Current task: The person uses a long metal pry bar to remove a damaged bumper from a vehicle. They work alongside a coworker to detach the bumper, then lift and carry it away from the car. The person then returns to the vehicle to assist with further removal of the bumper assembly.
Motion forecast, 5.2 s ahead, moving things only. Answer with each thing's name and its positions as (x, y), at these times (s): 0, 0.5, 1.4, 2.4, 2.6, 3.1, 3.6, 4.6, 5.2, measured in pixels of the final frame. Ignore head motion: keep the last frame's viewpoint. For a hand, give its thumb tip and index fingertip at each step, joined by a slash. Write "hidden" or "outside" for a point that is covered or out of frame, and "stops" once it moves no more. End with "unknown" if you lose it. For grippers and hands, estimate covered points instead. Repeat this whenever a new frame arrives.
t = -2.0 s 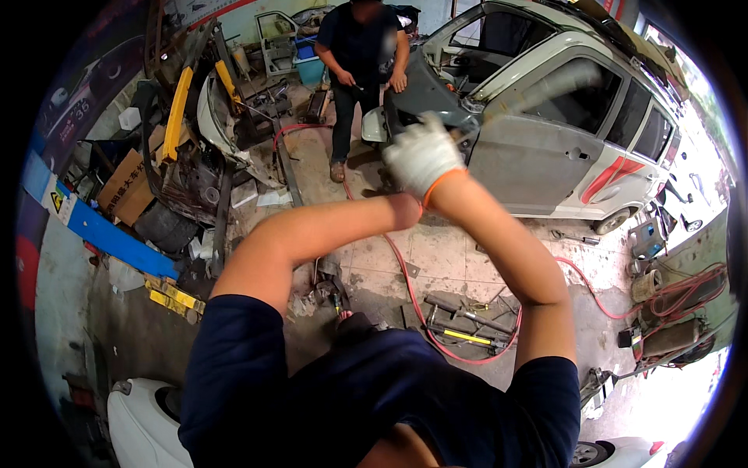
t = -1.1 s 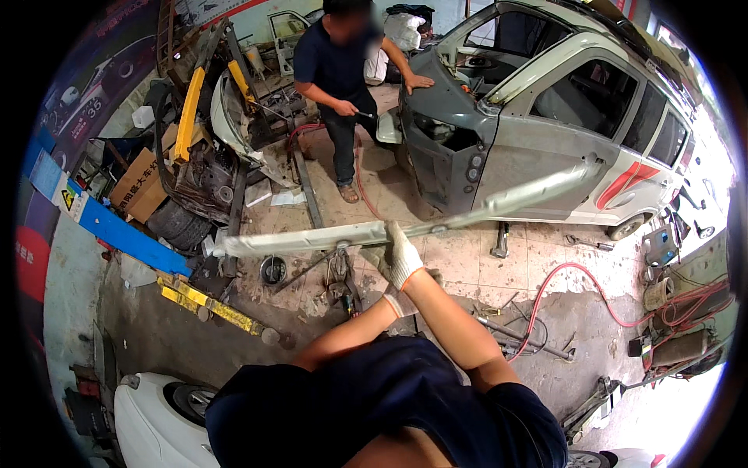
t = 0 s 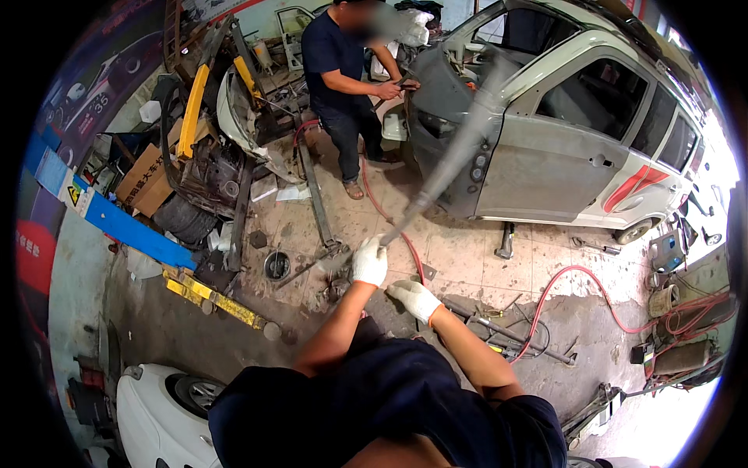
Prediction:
long silver-grey metal panel strip: (403, 222) (384, 225) (356, 256) (391, 238) (386, 237) (358, 235) (376, 188) (444, 138) (446, 95)
left hand: (383, 249)/(383, 238) (424, 295)/(423, 285) (400, 261)/(427, 268) (359, 232)/(359, 251) (358, 230)/(357, 242) (358, 225)/(364, 224) (389, 186)/(400, 192) (456, 164)/(451, 164) (466, 111)/(461, 112)
right hand: (391, 288)/(389, 294) (393, 256)/(404, 250) (432, 260)/(418, 262) (423, 266)/(422, 277) (421, 265)/(422, 277) (421, 265)/(424, 277) (453, 246)/(475, 222) (447, 208)/(453, 210) (464, 135)/(479, 136)

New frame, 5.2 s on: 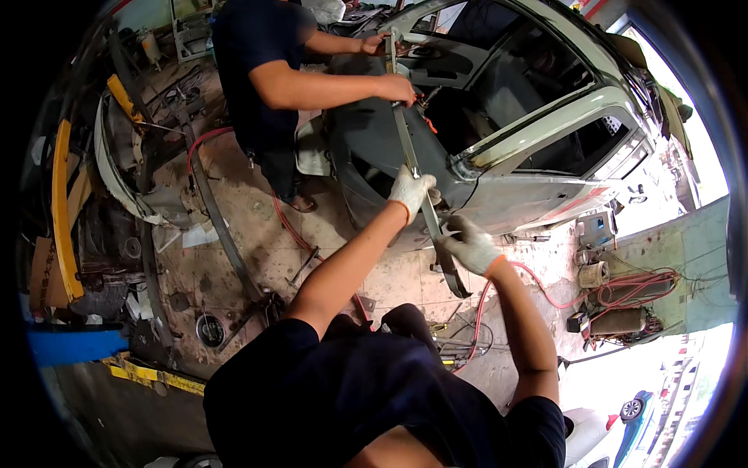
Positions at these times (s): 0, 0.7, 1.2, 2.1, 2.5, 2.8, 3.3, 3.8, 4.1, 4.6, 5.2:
long silver-grey metal panel strip: (409, 152) (404, 94) (412, 94) (418, 112) (407, 120) (412, 124) (413, 122) (409, 119) (404, 122) stops
left hand: (436, 179)/(424, 171) (409, 88)/(416, 97) (418, 88)/(415, 94) (427, 124)/(414, 113) (409, 148)/(404, 133) (408, 154)/(405, 142) (423, 152)/(425, 146) (419, 150)/(423, 143) (408, 139)/(402, 124) stops
right hand: (442, 236)/(454, 219) (548, 172)/(542, 168) (554, 163)/(549, 161) (432, 144)/(425, 160) (417, 155)/(424, 175) (422, 151)/(422, 169) (421, 148)/(417, 169) (415, 152)/(417, 177) (413, 148)/(410, 175) stops

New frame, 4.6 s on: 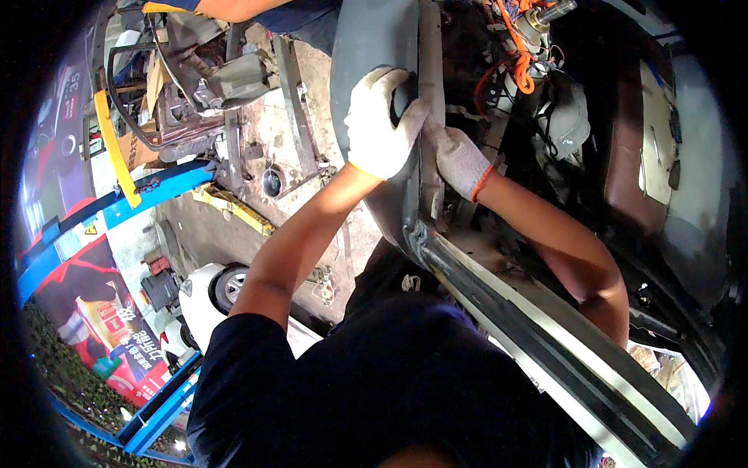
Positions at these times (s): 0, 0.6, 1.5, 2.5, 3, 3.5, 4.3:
long silver-grey metal panel strip: (430, 64) (430, 64) (422, 50) (407, 49) (417, 41) (427, 33) (420, 33)
left hand: (418, 105)/(402, 76) (415, 97)/(405, 79) (424, 192)/(399, 198) (414, 188)/(396, 193) (399, 185)/(399, 180) (413, 178)/(390, 194) (406, 176)/(390, 178)
right hand: (425, 119)/(424, 151) (426, 118)/(422, 153) (415, 115)/(409, 149) (404, 113)/(401, 137) (406, 108)/(396, 131) (400, 115)/(397, 138) (422, 117)/(414, 105)

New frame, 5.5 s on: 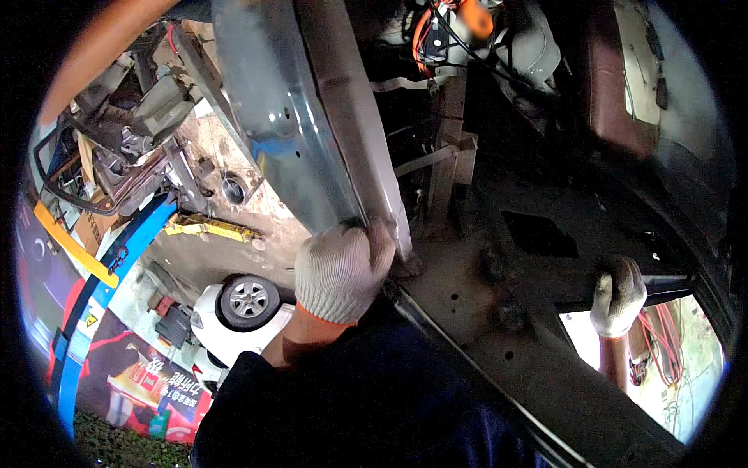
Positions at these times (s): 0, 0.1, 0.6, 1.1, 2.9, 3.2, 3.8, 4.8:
long silver-grey metal panel strip: (341, 76) (338, 76) (337, 75) (336, 69) (321, 23) (329, 23) (337, 30) (382, 15)
left hand: (384, 231)/(362, 249) (383, 236)/(363, 247) (374, 224)/(354, 244) (376, 223)/(352, 244) (371, 161)/(354, 167) (377, 152)/(354, 162) (376, 161)/(355, 167) (451, 149)/(459, 135)
right hand: (604, 272)/(610, 263) (604, 273)/(610, 262) (598, 260)/(601, 255) (393, 228)/(404, 213) (598, 197)/(613, 191) (594, 191)/(610, 181) (330, 35)/(363, 23) (640, 243)/(653, 228)

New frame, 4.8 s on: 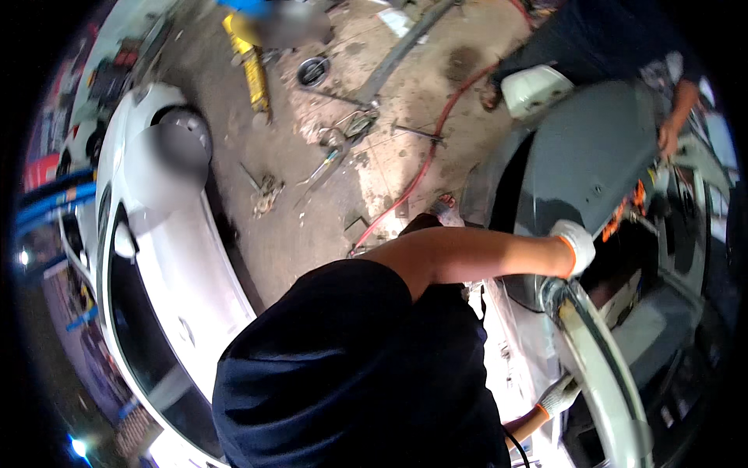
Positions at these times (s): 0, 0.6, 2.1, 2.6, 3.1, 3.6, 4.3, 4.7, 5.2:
long silver-grey metal panel strip: (619, 208) (626, 186) (626, 200) (620, 194) (611, 186) (612, 172) stops
left hand: (574, 258)/(573, 256) (583, 195)/(575, 184) (584, 234)/(583, 230) (575, 226)/(568, 214) (556, 230)/(539, 216) (548, 225)/(525, 212) (538, 221)/(528, 211) stops
right hand: (572, 373)/(577, 373) (350, 370)/(344, 367) (395, 343)/(393, 347) (551, 380)/(558, 382) (572, 390)/(566, 390) (557, 399)/(556, 401) stops

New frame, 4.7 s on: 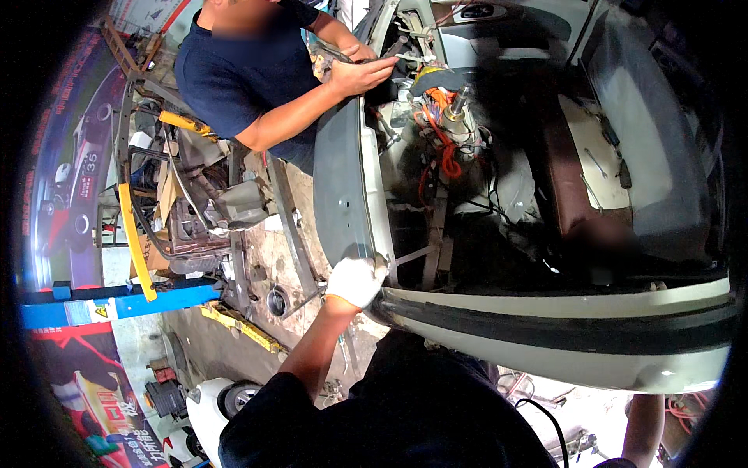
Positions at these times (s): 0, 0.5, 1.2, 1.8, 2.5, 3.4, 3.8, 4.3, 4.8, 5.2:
left hand: (383, 265)/(372, 270) (384, 265)/(375, 269) (384, 267)/(376, 270) (385, 267)/(381, 265) (387, 261)/(379, 265) (388, 258)/(376, 269) (390, 262)/(377, 268) (340, 203)/(341, 203) (285, 175)/(281, 168) (320, 156)/(313, 147)
right hand: (653, 290)/(661, 288) (653, 292)/(660, 290) (652, 292)/(660, 288) (659, 282)/(668, 277) (658, 291)/(667, 286) (658, 297)/(667, 290) (657, 305)/(665, 297) (625, 359)/(626, 354) (469, 405)/(465, 410) (471, 357)/(468, 363)

